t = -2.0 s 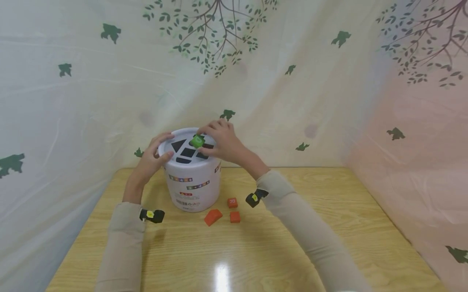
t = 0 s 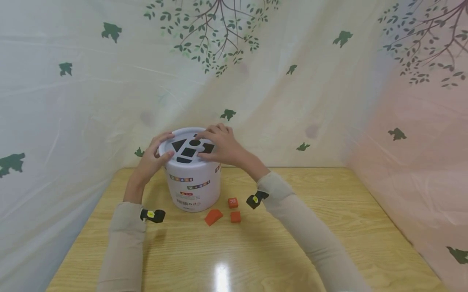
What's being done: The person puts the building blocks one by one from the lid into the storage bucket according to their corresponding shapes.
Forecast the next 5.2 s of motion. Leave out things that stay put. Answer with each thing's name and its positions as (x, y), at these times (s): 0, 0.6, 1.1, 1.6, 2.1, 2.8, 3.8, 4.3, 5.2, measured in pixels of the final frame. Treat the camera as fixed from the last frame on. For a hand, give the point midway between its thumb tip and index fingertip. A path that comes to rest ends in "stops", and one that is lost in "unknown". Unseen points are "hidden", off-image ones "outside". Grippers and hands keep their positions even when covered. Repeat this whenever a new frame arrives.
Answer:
plain red cube block: (235, 217) (235, 217) (235, 217) (235, 217) (235, 217) (234, 214) (233, 212) (232, 205) (224, 176)
right hand: (198, 147) (224, 152) (234, 178) (235, 204) (238, 216) (235, 216) (234, 211) (233, 206) (227, 177)

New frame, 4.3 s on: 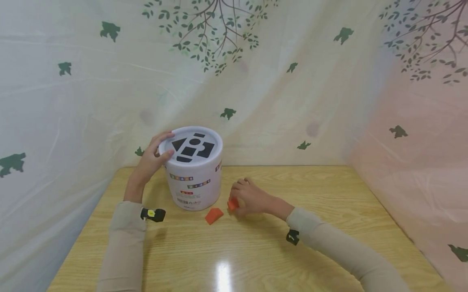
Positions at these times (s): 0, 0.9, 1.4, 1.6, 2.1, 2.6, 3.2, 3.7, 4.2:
plain red cube block: (233, 204) (224, 175) (210, 152) (204, 148) (195, 144) (192, 145) (190, 148) hidden hidden
right hand: (234, 205) (227, 176) (213, 154) (207, 149) (197, 145) (194, 146) stops

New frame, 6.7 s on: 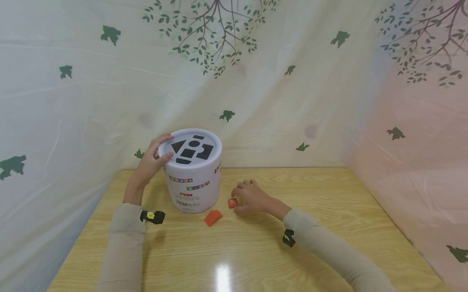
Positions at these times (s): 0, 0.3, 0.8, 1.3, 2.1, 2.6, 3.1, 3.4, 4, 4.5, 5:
red cube block with white print: (233, 203) (233, 203) (233, 203) (232, 203) (233, 188) (235, 166) (224, 146) (209, 143) (193, 147) (190, 149) (189, 151)
right hand: (234, 203) (235, 204) (236, 204) (235, 204) (237, 188) (238, 168) (227, 148) (213, 145) (196, 148) (194, 151) (193, 153)

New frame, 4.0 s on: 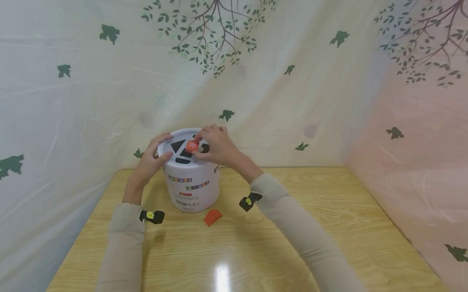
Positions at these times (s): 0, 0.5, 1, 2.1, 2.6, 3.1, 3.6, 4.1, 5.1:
right hand: (195, 148) (194, 150) (192, 152) (197, 150) (212, 153) (221, 162) (222, 186) (217, 207) (213, 217)

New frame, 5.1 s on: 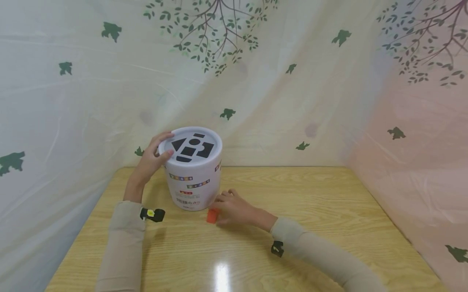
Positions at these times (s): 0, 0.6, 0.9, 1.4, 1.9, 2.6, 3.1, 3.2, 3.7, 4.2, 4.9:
red triangular block: (212, 216) (213, 216) (215, 217) (215, 219) (215, 220) (217, 215) (222, 206) (224, 201) (225, 179) (209, 144) (187, 140)
right hand: (213, 216) (213, 216) (216, 219) (216, 221) (214, 219) (214, 217) (220, 208) (221, 203) (224, 181) (208, 143) (186, 136)

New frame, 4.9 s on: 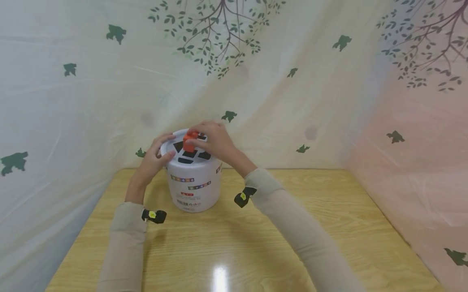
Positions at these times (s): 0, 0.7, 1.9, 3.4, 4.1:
red triangular block: (190, 142) (183, 143) (181, 143) (179, 143) hidden
right hand: (188, 138) (180, 138) (179, 142) stops

